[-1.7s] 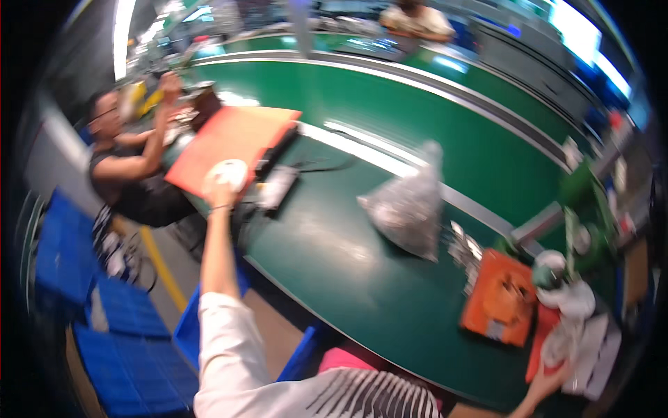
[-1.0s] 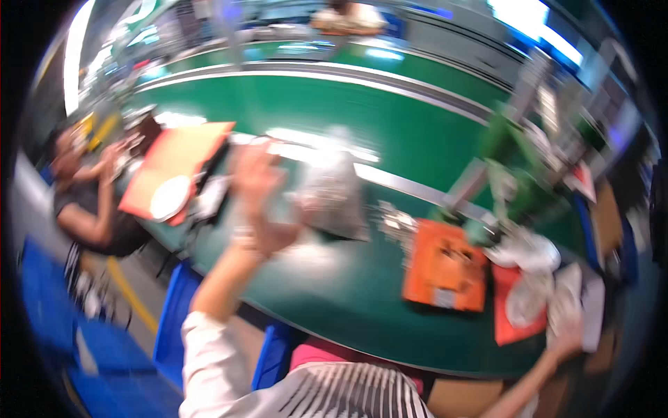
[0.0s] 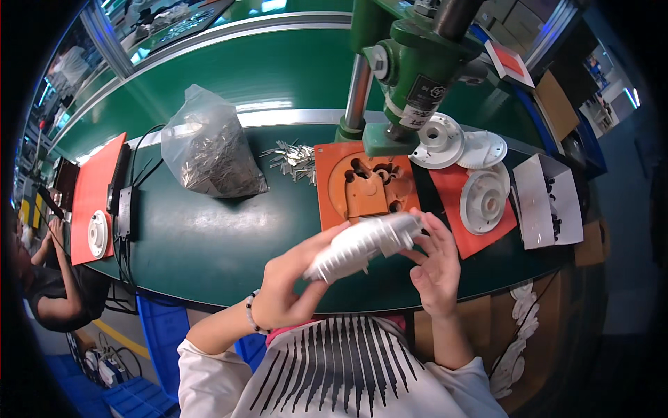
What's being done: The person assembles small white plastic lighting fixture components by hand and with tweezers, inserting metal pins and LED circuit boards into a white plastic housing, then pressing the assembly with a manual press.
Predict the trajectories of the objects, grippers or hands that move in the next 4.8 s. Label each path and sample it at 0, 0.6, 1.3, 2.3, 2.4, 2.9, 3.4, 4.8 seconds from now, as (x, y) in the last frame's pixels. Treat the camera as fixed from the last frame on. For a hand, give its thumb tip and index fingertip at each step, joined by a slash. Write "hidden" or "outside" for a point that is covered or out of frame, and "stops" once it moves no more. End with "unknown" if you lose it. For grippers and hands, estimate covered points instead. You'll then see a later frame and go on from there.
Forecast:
white round plastic housing: (364, 247) (369, 199) (373, 193) (375, 194) (371, 194) (370, 196) (381, 191) (373, 191)
left hand: (334, 276)/(340, 251) (320, 214)/(338, 198) (366, 216)/(359, 164) (374, 211)/(354, 130) (372, 210)/(344, 131) (375, 219)/(358, 142) (376, 213)/(369, 160) (369, 212)/(364, 138)
right hand: (417, 270)/(436, 212) (388, 238)/(401, 211) (391, 217)/(426, 172) (394, 228)/(420, 191) (395, 231)/(420, 190) (395, 228)/(418, 185) (396, 237)/(419, 195) (403, 181)/(395, 170)

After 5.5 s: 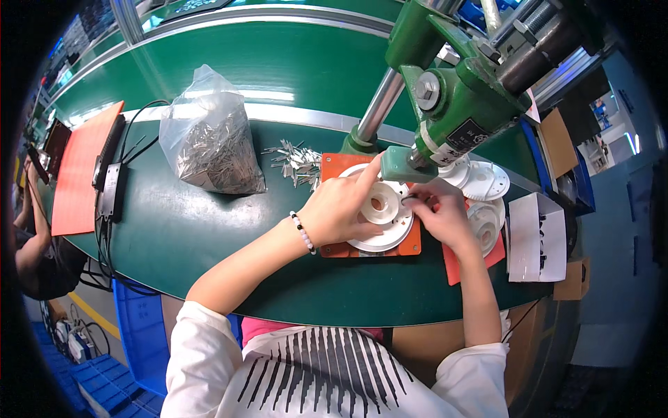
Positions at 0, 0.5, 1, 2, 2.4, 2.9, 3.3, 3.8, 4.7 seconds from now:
small metal pin: hidden hidden hidden hidden hidden hidden (333, 198) (391, 253) (405, 242)
left hand: (376, 226)/(381, 149) (379, 224)/(382, 150) (379, 223)/(381, 151) (336, 189)/(318, 131) (304, 175)/(300, 166) (291, 166)/(291, 160) (336, 207)/(328, 206) (376, 263)/(373, 246) (391, 297)/(399, 295)
right hand: (412, 200)/(415, 193) (404, 206)/(407, 186) (411, 201)/(410, 189) (441, 203)/(451, 179) (454, 247)/(455, 236) (461, 262)/(462, 254) (403, 260)/(407, 250) (404, 253)/(400, 248) (410, 230)/(401, 208)

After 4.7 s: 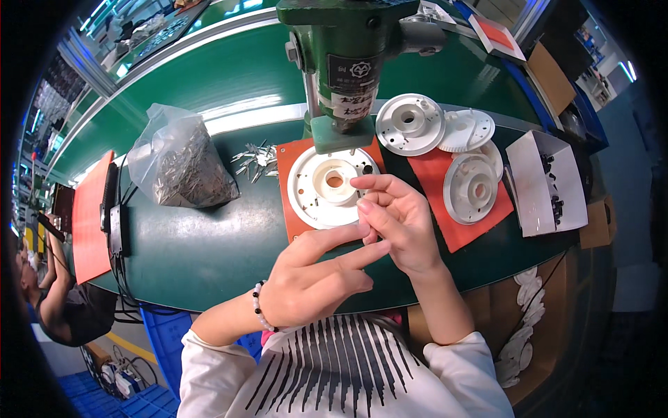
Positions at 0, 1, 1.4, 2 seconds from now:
small metal pin: (362, 217) (329, 236) (328, 239) (323, 241)
left hand: (357, 279)/(358, 277) (296, 291)/(295, 286) (286, 278)/(281, 272) (290, 266)/(286, 262)
right hand: (363, 203)/(352, 181) (338, 216)/(328, 213) (349, 238)/(338, 228) (345, 247)/(340, 237)

